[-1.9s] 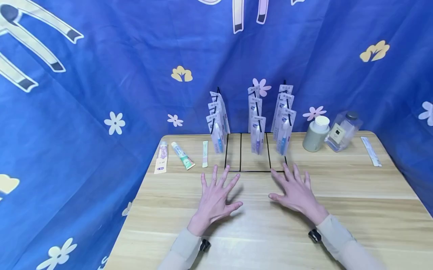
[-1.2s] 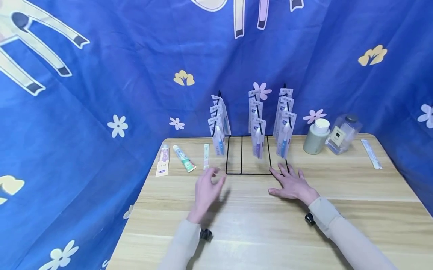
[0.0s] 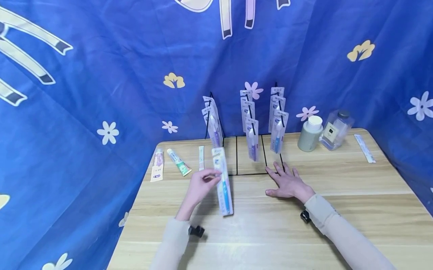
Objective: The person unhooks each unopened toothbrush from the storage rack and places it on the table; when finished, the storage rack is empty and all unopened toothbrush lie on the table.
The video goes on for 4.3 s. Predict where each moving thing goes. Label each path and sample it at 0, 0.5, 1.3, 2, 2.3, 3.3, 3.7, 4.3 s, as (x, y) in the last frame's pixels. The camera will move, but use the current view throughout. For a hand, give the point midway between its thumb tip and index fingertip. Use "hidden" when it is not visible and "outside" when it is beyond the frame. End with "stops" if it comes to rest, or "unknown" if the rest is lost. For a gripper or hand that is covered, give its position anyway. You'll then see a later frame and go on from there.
packaged blue toothbrush: (223, 182) (190, 215) (196, 227) stops
packaged purple toothbrush: (213, 129) (213, 129) (213, 129) (213, 129) (225, 127) (207, 203) (200, 213) (205, 220)
left hand: (209, 176) (174, 206) (175, 188) (201, 135) (209, 132) (193, 198) (185, 208) (191, 171)

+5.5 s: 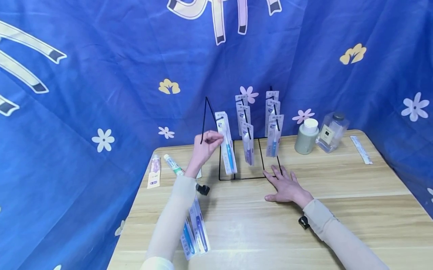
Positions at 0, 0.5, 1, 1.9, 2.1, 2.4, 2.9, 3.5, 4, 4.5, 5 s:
packaged blue toothbrush: (226, 143) (211, 208) (206, 216) (212, 228) stops
packaged purple toothbrush: (248, 145) (248, 145) (248, 145) (248, 145) (248, 145) (248, 145) (248, 145) (249, 146) (284, 173) (309, 210) (308, 211)
left hand: (212, 139) (196, 197) (194, 207) (210, 186) (229, 178) (232, 181) stops

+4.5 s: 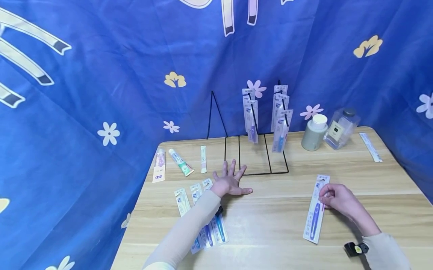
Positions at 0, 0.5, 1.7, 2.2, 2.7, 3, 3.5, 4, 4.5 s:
packaged purple toothbrush: (252, 121) (252, 121) (251, 131) (272, 167) (337, 207) (335, 215) (333, 215) (342, 226) (342, 226)
right hand: (311, 200) (313, 199) (240, 132) (264, 168) (331, 203) (329, 208) (329, 207) (288, 171) (235, 129)

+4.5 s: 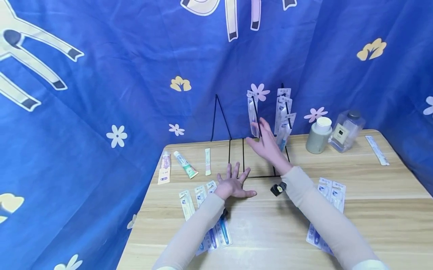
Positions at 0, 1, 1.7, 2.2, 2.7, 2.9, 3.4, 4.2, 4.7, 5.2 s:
packaged purple toothbrush: (253, 114) (257, 148) (346, 194) (351, 221) (346, 224) stops
packaged blue toothbrush: (285, 132) (285, 132) (285, 132) (285, 132) (285, 132) (285, 132) (285, 135) (367, 200) (365, 223) (360, 235)
right hand: (239, 132) (248, 145) (336, 187) (345, 210) (299, 160) (283, 149) (277, 141) (362, 194) (360, 214) (352, 194)

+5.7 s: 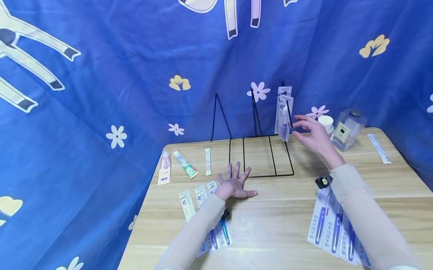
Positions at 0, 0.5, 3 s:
packaged purple toothbrush: (286, 119) (288, 123) (381, 228)

